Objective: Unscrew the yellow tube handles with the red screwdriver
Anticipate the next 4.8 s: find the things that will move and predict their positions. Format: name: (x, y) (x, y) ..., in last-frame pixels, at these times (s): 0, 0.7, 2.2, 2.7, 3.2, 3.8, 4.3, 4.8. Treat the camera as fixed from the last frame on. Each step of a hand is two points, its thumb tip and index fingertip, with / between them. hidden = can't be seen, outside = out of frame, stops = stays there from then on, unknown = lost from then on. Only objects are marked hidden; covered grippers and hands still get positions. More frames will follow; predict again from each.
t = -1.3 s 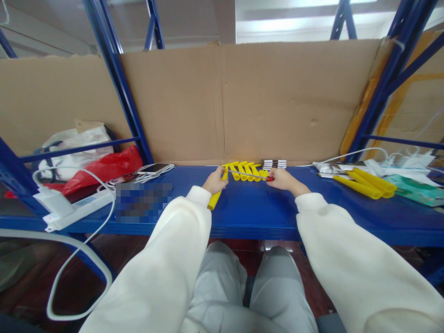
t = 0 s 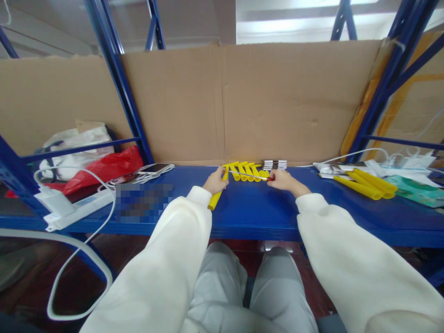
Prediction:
red-handled screwdriver: (261, 178) (261, 177) (261, 191) stops
yellow T-shaped tube handle: (219, 190) (219, 190) (236, 188) (246, 187) stops
left hand: (226, 182)/(228, 173) (226, 182)/(229, 174) (243, 183)/(253, 171) (253, 181)/(260, 169) (253, 182)/(260, 170) (253, 182)/(260, 169) (251, 180)/(256, 168) (251, 180)/(257, 168)
right hand: (269, 182)/(269, 182) (271, 183)/(270, 182) (252, 174)/(252, 174) (257, 172)/(260, 174) (255, 171)/(261, 175) (256, 171)/(261, 174) (282, 169)/(280, 173) (285, 173)/(285, 178)

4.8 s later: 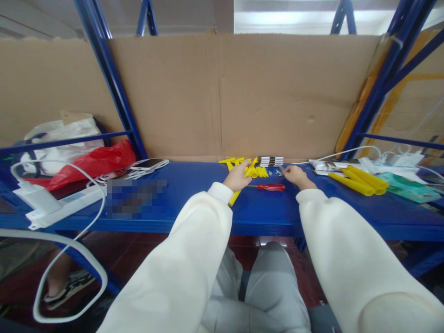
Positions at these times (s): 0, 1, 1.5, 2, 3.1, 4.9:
yellow T-shaped tube handle: (242, 182) (242, 181) (242, 181) (242, 181) (250, 170) (244, 173)
left hand: (248, 177)/(254, 164) (249, 177)/(254, 164) (249, 177)/(254, 164) (249, 177)/(254, 164) (258, 161)/(259, 151) (235, 179)/(250, 175)

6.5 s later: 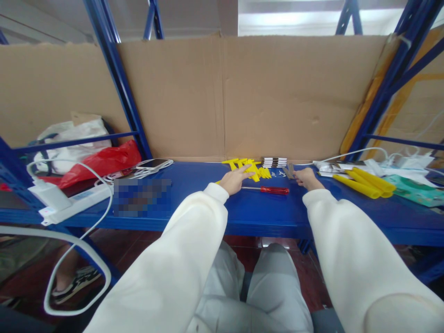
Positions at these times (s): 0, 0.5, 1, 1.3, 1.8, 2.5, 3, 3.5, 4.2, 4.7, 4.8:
small yellow clamp plate: hidden hidden hidden hidden hidden (262, 175) (265, 174) (272, 164) (264, 171) hidden hidden
left hand: (239, 179)/(254, 174) (239, 179)/(254, 175) (239, 179)/(255, 174) (240, 179)/(255, 174) (243, 182)/(261, 178) (245, 182)/(259, 173) (244, 182)/(259, 177) (239, 177)/(251, 169) (239, 177)/(253, 163) (240, 177)/(251, 162) (240, 177)/(249, 161)

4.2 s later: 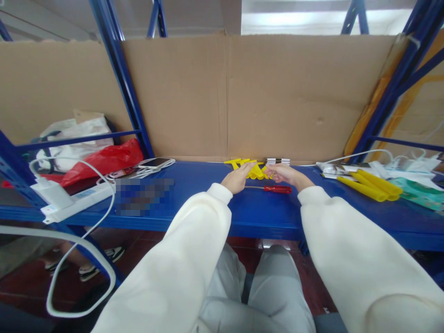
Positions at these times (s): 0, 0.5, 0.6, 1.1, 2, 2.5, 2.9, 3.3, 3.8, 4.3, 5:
yellow T-shaped tube handle: (253, 169) (254, 167) (257, 166) (263, 162) (231, 168) stops
yellow T-shaped tube handle: (359, 188) (359, 188) (359, 188) (359, 188) (359, 188) (359, 188) (359, 188) (359, 188) (359, 188) (328, 173) (277, 149)
left hand: (241, 177)/(256, 163) (242, 178)/(254, 163) (242, 177)/(252, 162) (244, 173)/(247, 161) (234, 174)/(231, 172) (227, 177)/(232, 171) (226, 178)/(232, 170) (232, 174)/(234, 167) (236, 171)/(243, 170) (235, 173)/(244, 172) (239, 160)/(229, 145)
right hand: (261, 166)/(265, 172) (261, 168)/(267, 169) (267, 162)/(274, 164) (281, 153)/(289, 158) (276, 154)/(279, 160) (274, 156)/(278, 161) (275, 156)/(277, 161) (274, 156)/(277, 161) (295, 165)/(292, 166) unknown

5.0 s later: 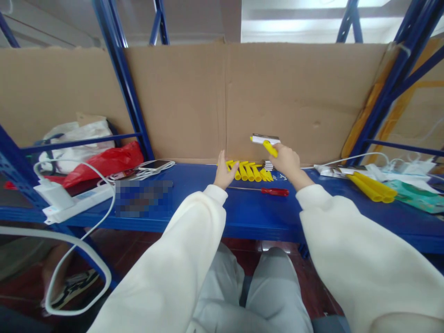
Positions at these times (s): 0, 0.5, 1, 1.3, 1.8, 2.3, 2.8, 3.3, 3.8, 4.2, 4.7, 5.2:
yellow T-shaped tube handle: (273, 152) (256, 173) (257, 171) (254, 173) (250, 173) (244, 170) (247, 171) (212, 163) (218, 162) (227, 169) stops
black and white card sleeve: (264, 140) (245, 166) (247, 161) (247, 159) (241, 159) (240, 158) (242, 158) (254, 166) (271, 156) (275, 153) (276, 160) (277, 159)
left hand: (238, 162)/(227, 148) (238, 168)/(235, 158) (250, 171)/(250, 173) (251, 167)/(254, 166) (237, 154)/(243, 160) (222, 149)/(231, 152) (216, 150)/(227, 152) (222, 161)/(214, 156) (224, 161)/(216, 156) (230, 163)/(221, 158) (233, 164)/(226, 159) (235, 165)/(231, 162)
right hand: (271, 155)/(272, 148) (255, 173)/(252, 167) (254, 171)/(252, 162) (250, 172)/(250, 157) (248, 162)/(250, 164) (248, 160)/(254, 166) (252, 157)/(257, 165) (261, 156)/(266, 162) (280, 153)/(284, 154) (281, 148)/(287, 152) (281, 157)/(285, 153) (266, 171)/(271, 172)

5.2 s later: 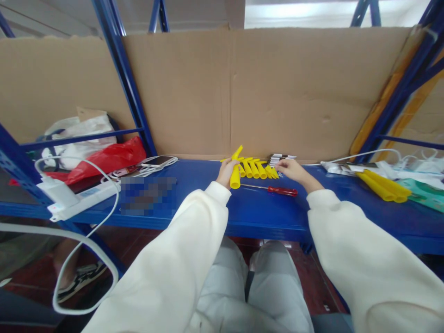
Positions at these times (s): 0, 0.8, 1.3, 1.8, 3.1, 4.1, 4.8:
red-handled screwdriver: (268, 189) (267, 187) (268, 186) (268, 184) (266, 172) stops
yellow T-shaped tube handle: (235, 170) (227, 173) (219, 176) (216, 180) (218, 181) (222, 182) (222, 182)
left hand: (240, 162)/(236, 158) (231, 166)/(230, 164) (225, 172)/(225, 169) (224, 175)/(225, 172) (227, 174)/(222, 162) (230, 172)/(228, 161) (231, 173)/(229, 161)
right hand: (272, 168)/(277, 169) (267, 187)/(273, 187) (268, 191)/(270, 188) (267, 187)/(270, 186) (268, 176)/(270, 176) stops

